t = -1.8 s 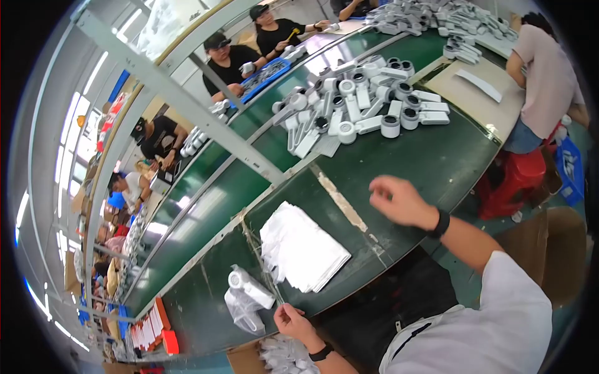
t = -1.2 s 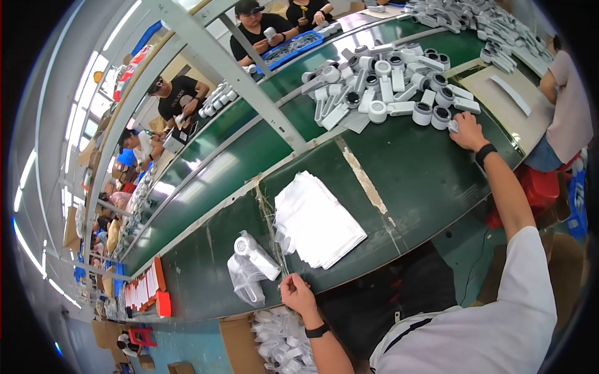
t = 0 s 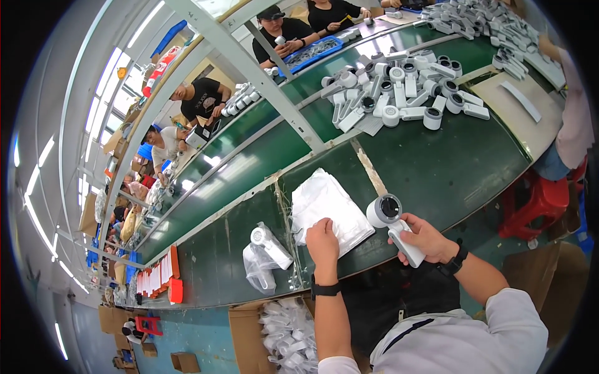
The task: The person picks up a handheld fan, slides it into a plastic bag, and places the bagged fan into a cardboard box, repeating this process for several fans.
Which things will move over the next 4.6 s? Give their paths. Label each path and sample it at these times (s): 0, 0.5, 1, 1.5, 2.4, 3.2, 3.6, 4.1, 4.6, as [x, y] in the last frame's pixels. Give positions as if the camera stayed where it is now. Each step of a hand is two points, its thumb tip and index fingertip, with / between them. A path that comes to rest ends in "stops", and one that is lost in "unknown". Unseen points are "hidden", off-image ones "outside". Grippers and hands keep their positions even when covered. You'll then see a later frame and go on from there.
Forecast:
white handheld fan: [393, 226] [371, 215] [377, 204] [378, 202] [385, 259] [393, 202] [397, 260] [379, 237] [384, 226]
clear plastic bag: hidden [351, 236] [356, 234] [360, 236] [354, 243] [377, 243] [376, 236] [371, 234] [385, 230]
left hand: [331, 222]/[328, 221] [355, 233]/[356, 230] [346, 233]/[348, 234] [349, 235]/[351, 231] [348, 237]/[347, 232] [366, 231]/[365, 232] [366, 227]/[367, 228] [371, 237]/[367, 235] [383, 254]/[373, 245]
right hand: [400, 237]/[393, 224] [366, 247]/[370, 224] [375, 228]/[379, 212] [379, 226]/[383, 208] [398, 270]/[373, 237] [387, 229]/[392, 209] [413, 267]/[397, 222] [391, 251]/[385, 227] [389, 230]/[388, 206]

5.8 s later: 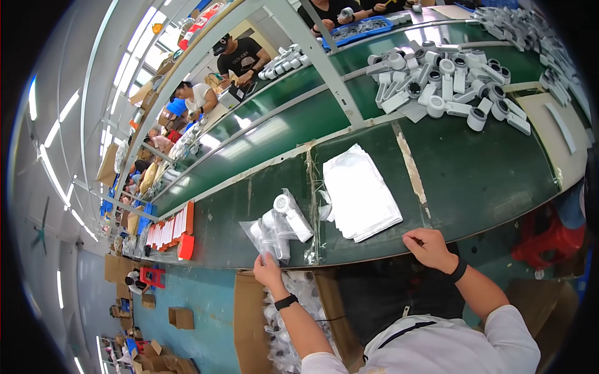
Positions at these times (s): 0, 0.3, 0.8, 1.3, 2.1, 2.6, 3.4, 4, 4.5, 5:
white handheld fan: [479, 114] [479, 114] [479, 114] [467, 138] [444, 193] [427, 204] [423, 188] [433, 253] [413, 240] [410, 219]
clear plastic bag: hidden hidden hidden hidden hidden [384, 211] [397, 229] [407, 216] [395, 222] [406, 215]
left hand: [265, 252]/[257, 257] [292, 242]/[293, 242] [325, 240]/[327, 242] [327, 240]/[327, 241] [367, 206]/[364, 205] [381, 215]/[381, 213] [387, 225]/[384, 223] [393, 218]/[394, 217] [381, 228]/[382, 222] [411, 246]/[411, 242]
right hand: [407, 240]/[407, 237] [414, 226]/[413, 221] [496, 125]/[489, 104] [478, 146]/[471, 131] [441, 223]/[440, 212] [411, 238]/[415, 218] [413, 217]/[417, 201] [439, 270]/[433, 226] [420, 255]/[405, 222] [411, 233]/[415, 206]

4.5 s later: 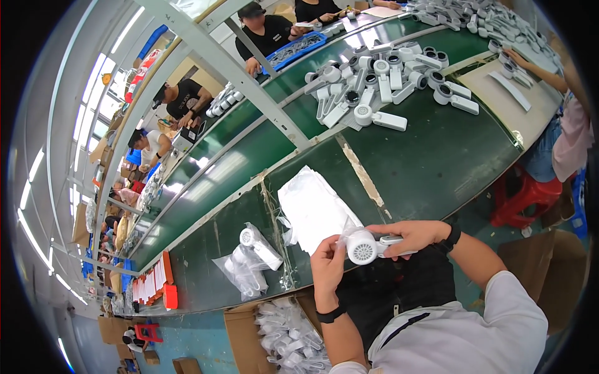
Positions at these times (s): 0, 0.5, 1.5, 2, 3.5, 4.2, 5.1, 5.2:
white handheld fan: [371, 247] [365, 227] [306, 256] [216, 298] [230, 278] stops
white handheld fan: [379, 119] [379, 119] [379, 119] [379, 119] [379, 119] [378, 116] [388, 212] [389, 215]
clear plastic bag: [350, 234] [359, 225] [310, 258] [215, 298] [229, 278] stops
left hand: [343, 241]/[343, 235] [377, 251]/[376, 247] [332, 267]/[330, 252] [232, 303]/[228, 305] [293, 257]/[291, 257] [297, 253]/[302, 255] [320, 222]/[319, 221] [320, 222]/[318, 220]
right hand: [387, 257]/[364, 230] [373, 239]/[372, 211] [370, 250]/[366, 246] [374, 239]/[374, 237] [380, 208]/[379, 202] [392, 131]/[396, 124] [394, 236]/[387, 227] [390, 240]/[385, 227]

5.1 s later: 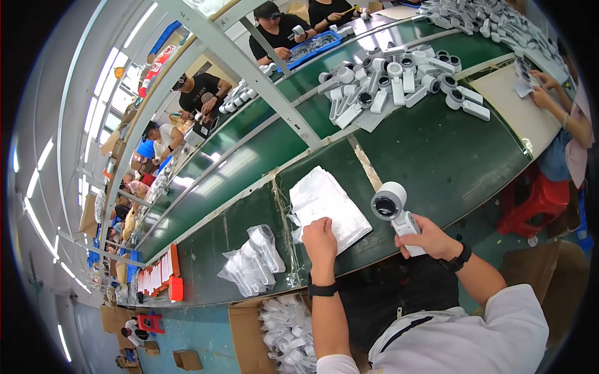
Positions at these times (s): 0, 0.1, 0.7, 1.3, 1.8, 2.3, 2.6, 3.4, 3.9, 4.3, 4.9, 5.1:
white handheld fan: [397, 215] [398, 218] [388, 229] [372, 207] [373, 202] [387, 255] [380, 253] [370, 234] [369, 229] [322, 255] [227, 287] [230, 282]
clear plastic bag: hidden hidden [331, 221] [357, 238] [359, 238] [363, 224] [358, 229] [355, 227] [372, 235] [332, 255] [226, 287] [229, 281]
left hand: [330, 221]/[328, 220] [329, 222]/[327, 219] [316, 224]/[315, 220] [349, 234]/[348, 227] [346, 237]/[346, 236] [355, 232]/[353, 230] [349, 235]/[346, 233] [369, 246]/[368, 244] [370, 252]/[359, 237] [340, 269]/[335, 255] [236, 297]/[224, 299] [237, 286]/[226, 288]
right hand: [402, 239]/[396, 229] [398, 242]/[393, 230] [389, 252]/[389, 247] [368, 236]/[368, 221] [375, 229]/[375, 211] [404, 266]/[391, 228] [395, 259]/[382, 219] [379, 247]/[373, 222] [378, 233]/[375, 209] [373, 245]/[370, 239] [374, 251]/[373, 248] [374, 251]/[374, 248]

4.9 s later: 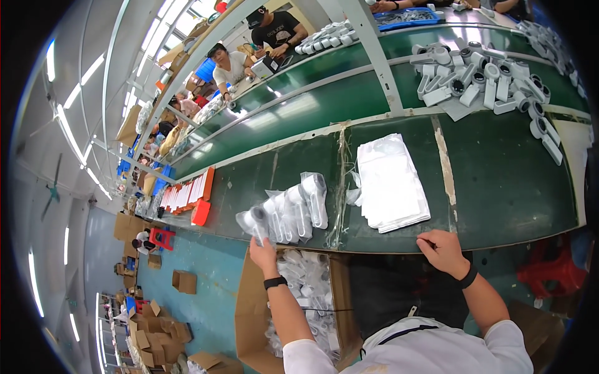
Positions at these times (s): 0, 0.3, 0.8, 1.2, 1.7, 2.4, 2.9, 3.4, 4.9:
white handheld fan: [285, 214] [285, 214] [286, 207] [283, 207] [281, 204] stops
white handheld fan: [273, 218] [273, 218] [273, 211] [269, 212] [268, 209] stops
clear plastic bag: [285, 214] [285, 214] [286, 207] [283, 207] [281, 204] stops
clear plastic bag: [273, 218] [273, 218] [273, 211] [269, 212] [268, 209] stops
white fan in clear bag: [299, 209] [299, 209] [299, 200] [296, 202] [295, 200] stops
left hand: [262, 238]/[249, 236] [268, 227]/[255, 226] [318, 215]/[293, 213] [310, 219]/[289, 215] [310, 216]/[288, 215] stops

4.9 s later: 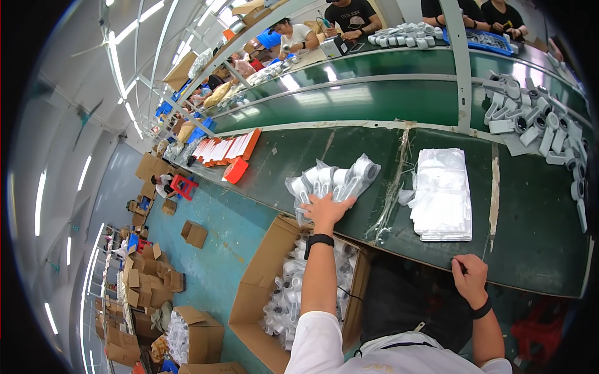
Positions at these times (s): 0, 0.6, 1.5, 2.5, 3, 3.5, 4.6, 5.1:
white handheld fan: [325, 182] [324, 182] [324, 181] [324, 182] [325, 181] [320, 186] [318, 188] [297, 214]
white handheld fan: [312, 184] [311, 184] [311, 183] [311, 184] [312, 183] [308, 188] [305, 190] [285, 218]
white handheld fan: [299, 194] [299, 195] [299, 194] [299, 195] [300, 194] [297, 199] [294, 201] [276, 230]
clear plastic bag: [325, 182] [324, 182] [324, 181] [324, 182] [325, 181] [320, 186] [318, 188] [297, 214]
clear plastic bag: [312, 184] [311, 184] [311, 183] [311, 184] [312, 183] [308, 188] [305, 190] [285, 218]
clear plastic bag: [299, 194] [298, 195] [298, 194] [298, 195] [299, 194] [296, 199] [293, 201] [275, 230]
white fan in clear bag: [358, 179] [358, 179] [358, 178] [358, 178] [359, 177] [353, 181] [351, 182] [328, 203]
white fan in clear bag: [341, 182] [340, 183] [340, 182] [340, 182] [341, 182] [336, 186] [334, 188] [310, 212]
left hand: [352, 201]/[328, 195] [352, 200]/[328, 195] [351, 201]/[328, 195] [351, 201]/[328, 196] [352, 201]/[329, 197] [347, 204]/[325, 201] [345, 207]/[324, 204] [325, 229]/[304, 231]

